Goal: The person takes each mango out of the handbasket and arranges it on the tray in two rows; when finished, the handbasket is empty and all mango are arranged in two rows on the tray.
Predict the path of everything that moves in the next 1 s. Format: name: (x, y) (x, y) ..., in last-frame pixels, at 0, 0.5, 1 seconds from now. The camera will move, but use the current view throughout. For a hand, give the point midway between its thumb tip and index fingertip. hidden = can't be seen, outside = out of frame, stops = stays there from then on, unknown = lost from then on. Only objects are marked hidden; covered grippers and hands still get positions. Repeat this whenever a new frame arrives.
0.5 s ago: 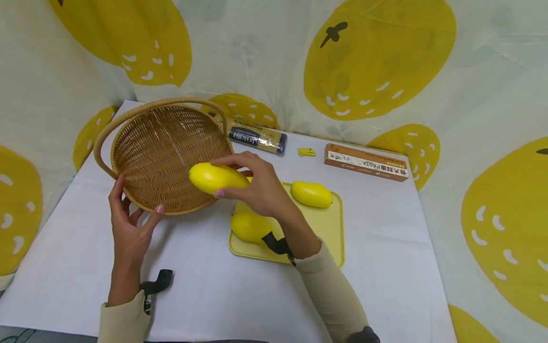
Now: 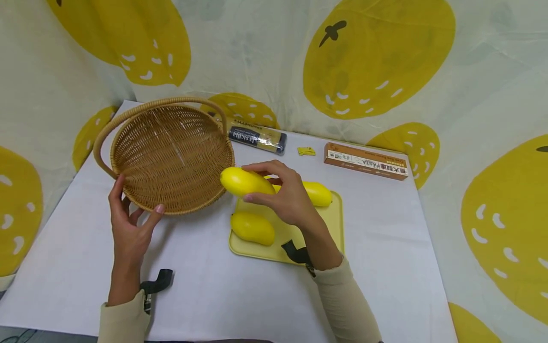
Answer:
yellow mango: (247, 184) (275, 196) (293, 207)
left hand: (147, 191) (145, 187) (140, 180)
right hand: (248, 182) (277, 194) (296, 206)

